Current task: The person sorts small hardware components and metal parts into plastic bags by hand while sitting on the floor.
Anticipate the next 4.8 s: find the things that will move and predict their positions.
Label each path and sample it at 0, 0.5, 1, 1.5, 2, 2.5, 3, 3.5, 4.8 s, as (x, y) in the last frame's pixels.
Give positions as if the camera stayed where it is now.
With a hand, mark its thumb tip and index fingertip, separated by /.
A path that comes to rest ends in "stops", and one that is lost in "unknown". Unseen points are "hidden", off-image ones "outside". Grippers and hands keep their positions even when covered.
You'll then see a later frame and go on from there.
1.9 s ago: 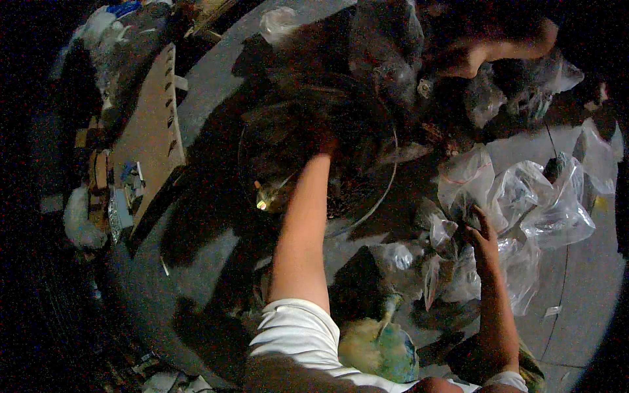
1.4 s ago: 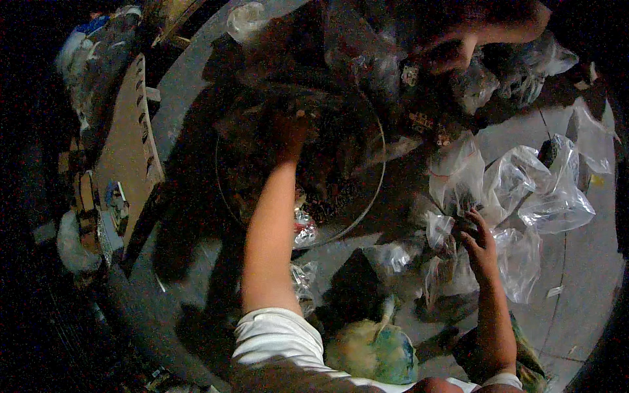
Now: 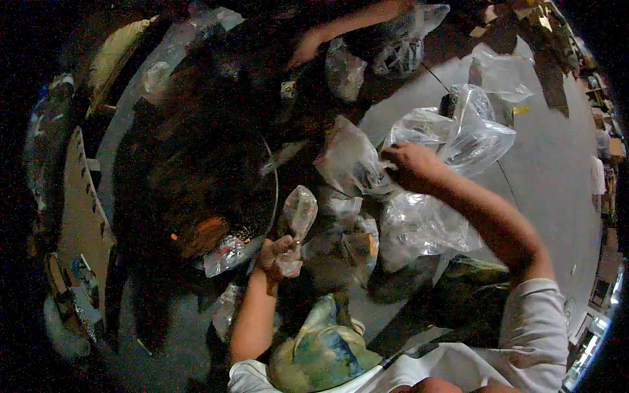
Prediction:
small red-printed clear bag of parts: (296, 228) (298, 233) (301, 237) (336, 226) (434, 186) (438, 141) hidden hidden hidden
large, nearly empty clear plastic bag: (418, 132) (412, 137) (431, 144) (441, 153) (446, 155) (418, 127) (398, 178) (264, 286) (245, 303)
left hand: (283, 239)/(295, 245) (283, 232)/(295, 244) (288, 236)/(302, 251) (328, 221)/(333, 202) (441, 219)/(429, 202) (441, 143)/(434, 129) (354, 204)/(356, 161) (227, 301)/(222, 287) (184, 267)/(178, 254)
right hand: (389, 170)/(387, 159) (420, 170)/(405, 152) (438, 124)/(439, 122) (450, 148)/(463, 121) (458, 147)/(458, 136) (459, 132)/(456, 126) (447, 159)/(438, 136) (245, 319)/(252, 314) (307, 264)/(305, 253)

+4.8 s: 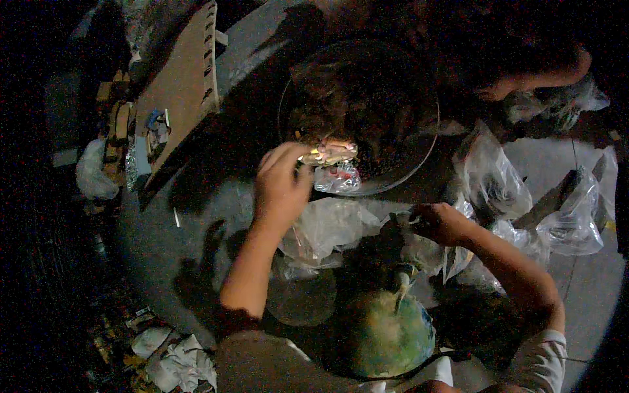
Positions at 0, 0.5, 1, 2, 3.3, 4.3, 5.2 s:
large, nearly empty clear plastic bag: (330, 228) (330, 228) (330, 228) (330, 228) (330, 228) (333, 230) (328, 245)
small zip bag of silver screws: hidden hidden (376, 136) (390, 156) hidden hidden hidden
silver metal hinge pieces: hidden hidden hidden hidden (310, 267) (315, 258) (324, 262)
left hand: (301, 167)/(302, 151) (345, 114)/(341, 106) (373, 143)/(379, 133) (382, 159)/(385, 150) (302, 250)/(300, 229) (297, 245)/(304, 232) (310, 151)/(282, 144)
right hand: (412, 230)/(413, 220) (446, 247)/(446, 240) (450, 224)/(451, 213) (416, 192)/(421, 199) (419, 215)/(422, 203) (338, 244)/(342, 243) (356, 226)/(361, 231)

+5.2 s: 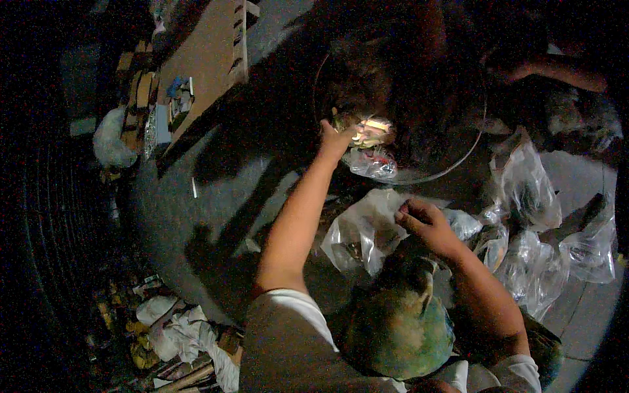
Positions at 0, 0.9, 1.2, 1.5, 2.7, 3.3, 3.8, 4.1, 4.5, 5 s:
large, nearly empty clear plastic bag: (364, 233) (381, 229) stops
clear bag of brass parts: (367, 131) (385, 129) (396, 122) (398, 123) (376, 133) (378, 137) (411, 151) (434, 153) (417, 147) (421, 146)
left hand: (351, 131)/(321, 121) (404, 178)/(408, 166) (397, 125)/(385, 106) (393, 124)/(384, 107) (384, 149)/(382, 144) (388, 144)/(380, 139) (428, 146)/(422, 139) (419, 149)/(411, 135) (391, 140)/(388, 140) (388, 131)/(392, 133)
right hand: (395, 217)/(398, 223) (412, 150)/(423, 142) (411, 148)/(431, 128) (421, 132)/(417, 106) (408, 148)/(415, 131) (420, 141)/(430, 117) (428, 119)/(429, 106) (433, 118)/(431, 111) (439, 127)/(436, 121) (450, 138)/(439, 125)

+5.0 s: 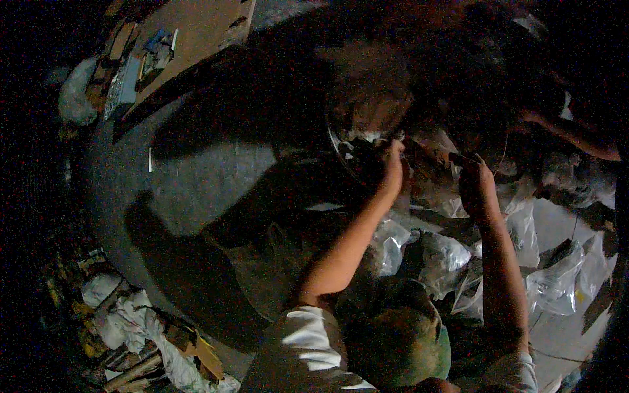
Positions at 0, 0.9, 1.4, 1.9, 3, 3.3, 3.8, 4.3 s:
clear bag of brass parts: (432, 175) (449, 182) (491, 215) (577, 301) (550, 266) stops
red-striped clear bag of silver parts: (387, 191) (387, 191) (387, 191) (387, 191) (387, 191) (369, 172) (421, 173) (460, 204)
left hand: (400, 150)/(402, 152) (398, 141)/(397, 138) (408, 174)/(401, 171) (572, 274)/(580, 267) (462, 210)/(475, 187) (379, 179)/(362, 158) (399, 165)/(407, 150) (437, 195)/(444, 173)
right hand: (463, 174)/(456, 159) (510, 197)/(509, 174) (560, 249)/(558, 223) (604, 292)/(600, 284) (556, 285)/(559, 278) (547, 279)/(551, 270) (540, 281)/(543, 275) (538, 282)/(539, 275)

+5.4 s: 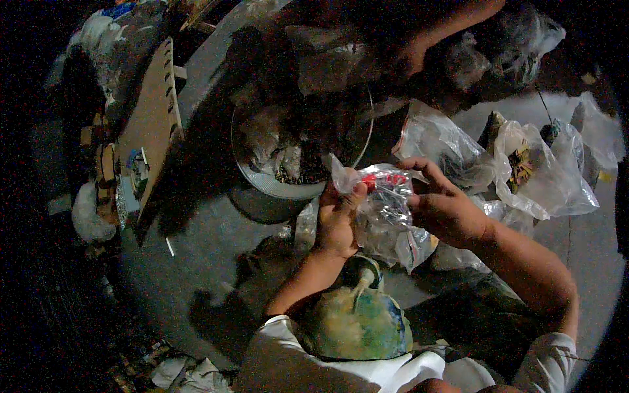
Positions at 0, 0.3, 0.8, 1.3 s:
red-striped clear bag of silver parts: (381, 196) (438, 203) (449, 212) (437, 215)
left hand: (360, 190)/(354, 174) (400, 253)/(422, 212) (297, 162)/(269, 150) (334, 161)/(325, 149)
right hand: (420, 188)/(399, 166) (454, 181)/(431, 182) (465, 193)/(441, 197) (458, 191)/(432, 200)

